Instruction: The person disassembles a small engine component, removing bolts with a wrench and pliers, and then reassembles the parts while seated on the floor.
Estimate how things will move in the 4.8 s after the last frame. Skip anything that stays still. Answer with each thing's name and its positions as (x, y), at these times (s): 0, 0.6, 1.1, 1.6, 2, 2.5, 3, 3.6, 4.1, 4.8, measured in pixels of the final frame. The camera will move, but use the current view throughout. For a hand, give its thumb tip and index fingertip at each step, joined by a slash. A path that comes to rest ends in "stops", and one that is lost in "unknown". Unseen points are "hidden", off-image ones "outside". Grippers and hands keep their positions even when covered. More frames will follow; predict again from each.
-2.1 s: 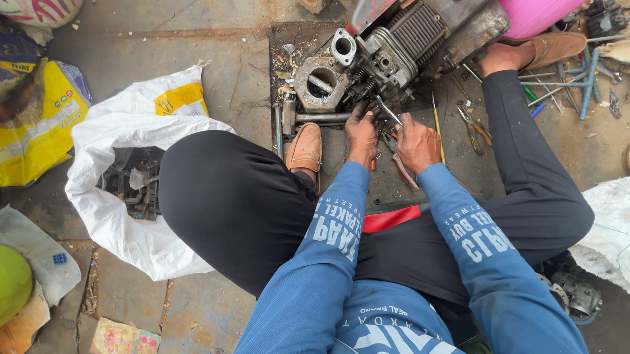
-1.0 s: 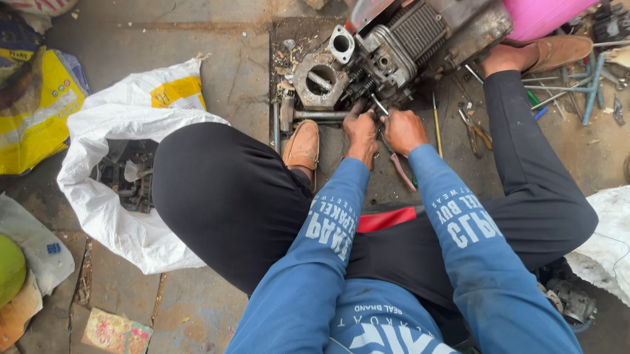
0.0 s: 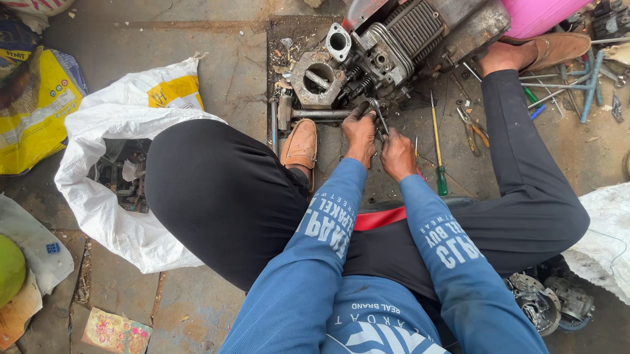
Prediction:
silver wrench: (382, 120) (374, 125) (374, 121) (377, 125) (378, 113) (372, 86) (375, 102) (371, 117) hidden hidden
left hand: (373, 112)/(367, 102) (366, 116)/(357, 102) (371, 109)/(359, 102) (371, 104)/(362, 101) (370, 98)/(367, 103) (358, 97)/(365, 99) (361, 103)/(364, 101) (367, 112)/(360, 102) (369, 110)/(360, 100) (360, 108)/(357, 99)
right hand: (386, 135)/(388, 134) (374, 124)/(376, 124) (374, 123)/(375, 122) (374, 123)/(373, 122) (383, 117)/(383, 127) (368, 87)/(376, 90) (380, 105)/(382, 103) (369, 135)/(375, 126) (369, 116)/(369, 122) (368, 101)/(378, 105)

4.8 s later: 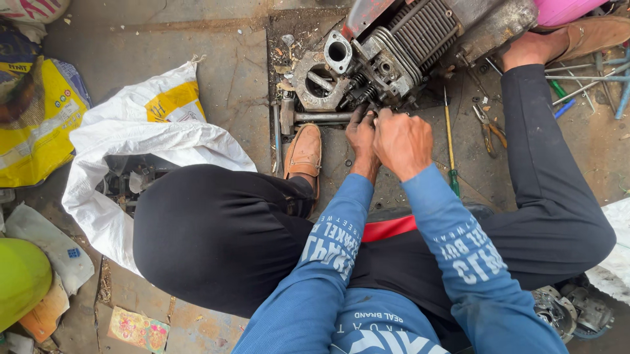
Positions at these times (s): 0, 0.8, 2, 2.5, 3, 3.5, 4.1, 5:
silver wrench: hidden hidden (398, 116) (388, 126) (386, 126) (378, 112) (419, 174) (420, 159)
left hand: (370, 112)/(367, 102) (378, 117)/(370, 107) (382, 107)/(378, 99) (381, 108)/(373, 97) (377, 115)/(366, 100) (374, 104)/(369, 94) stops
right hand: (378, 119)/(389, 123) (378, 138)/(382, 132) (406, 134)/(408, 124) (386, 140)/(390, 133) (379, 133)/(385, 130) (382, 118)/(388, 119) (429, 172)/(431, 172) (423, 166)/(424, 165)

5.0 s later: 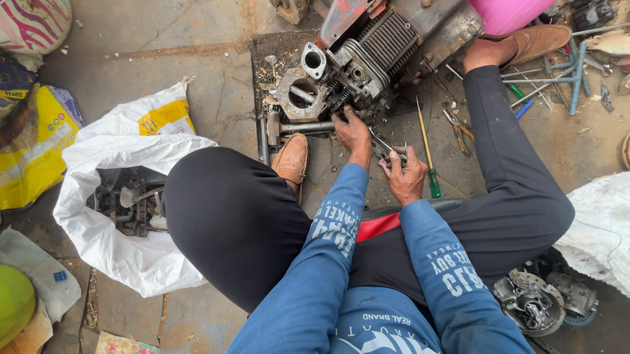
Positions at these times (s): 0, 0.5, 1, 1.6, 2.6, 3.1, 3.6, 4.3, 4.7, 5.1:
left hand: (346, 106)/(337, 113) (350, 107)/(342, 112) (352, 103)/(352, 109) (351, 104)/(347, 107) (351, 102)/(351, 109) (354, 104)/(356, 108) (353, 102)/(345, 103) (356, 105)/(352, 105) stops

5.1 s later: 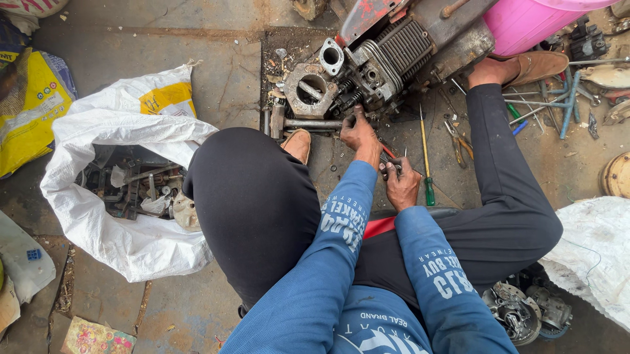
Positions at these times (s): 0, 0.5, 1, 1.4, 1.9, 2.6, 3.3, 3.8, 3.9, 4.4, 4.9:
left hand: (360, 106)/(359, 112) (361, 106)/(358, 112) (358, 105)/(358, 110) (360, 108)/(347, 114) (359, 111)/(344, 114) (359, 109)/(346, 113) (360, 112)/(353, 118) (359, 113)/(348, 117) stops

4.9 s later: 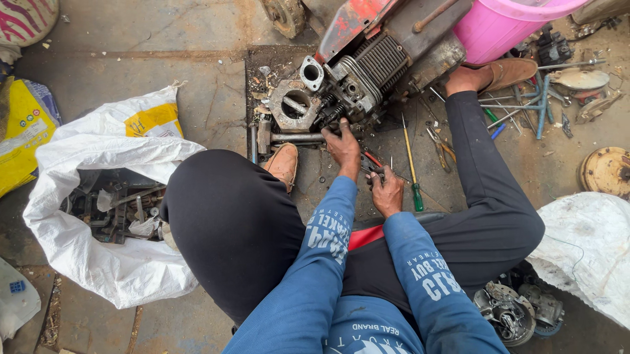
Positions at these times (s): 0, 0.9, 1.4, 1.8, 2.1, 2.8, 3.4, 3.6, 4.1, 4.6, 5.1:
left hand: (343, 121)/(327, 127) (343, 121)/(326, 128) (340, 119)/(329, 122) (344, 122)/(341, 122) (345, 124)/(337, 123) (339, 130)/(336, 125) (345, 132)/(337, 123) (342, 128)/(338, 125) (342, 121)/(324, 128) (336, 122)/(330, 129) (308, 155)/(308, 153)

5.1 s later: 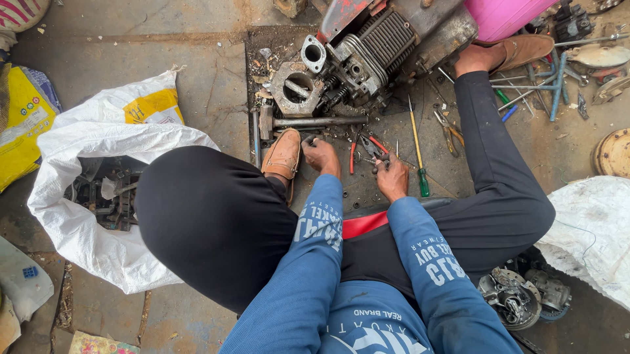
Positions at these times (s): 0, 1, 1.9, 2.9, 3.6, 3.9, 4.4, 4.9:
silver wrench: (372, 160) (370, 164) (356, 155) (350, 162) (366, 159) (364, 158) (365, 153) (336, 109)
small engine with finned cylinder: (386, 38) (386, 38) (386, 38) (386, 38) (374, 50) (378, 53) (388, 56) (379, 50)
left hand: (316, 140)/(315, 138) (287, 119)/(286, 105) (313, 94)/(311, 90) (305, 88)/(299, 95) (308, 94)/(302, 99) (320, 96)/(314, 101) (325, 111)/(326, 106) (331, 109)/(329, 105)
right hand: (378, 162)/(381, 160) (380, 165)/(380, 165) (367, 162)/(368, 160) (360, 166)/(363, 164) (376, 164)/(380, 162) (376, 165)/(380, 164) (376, 159)/(379, 158) (348, 122)/(353, 117)

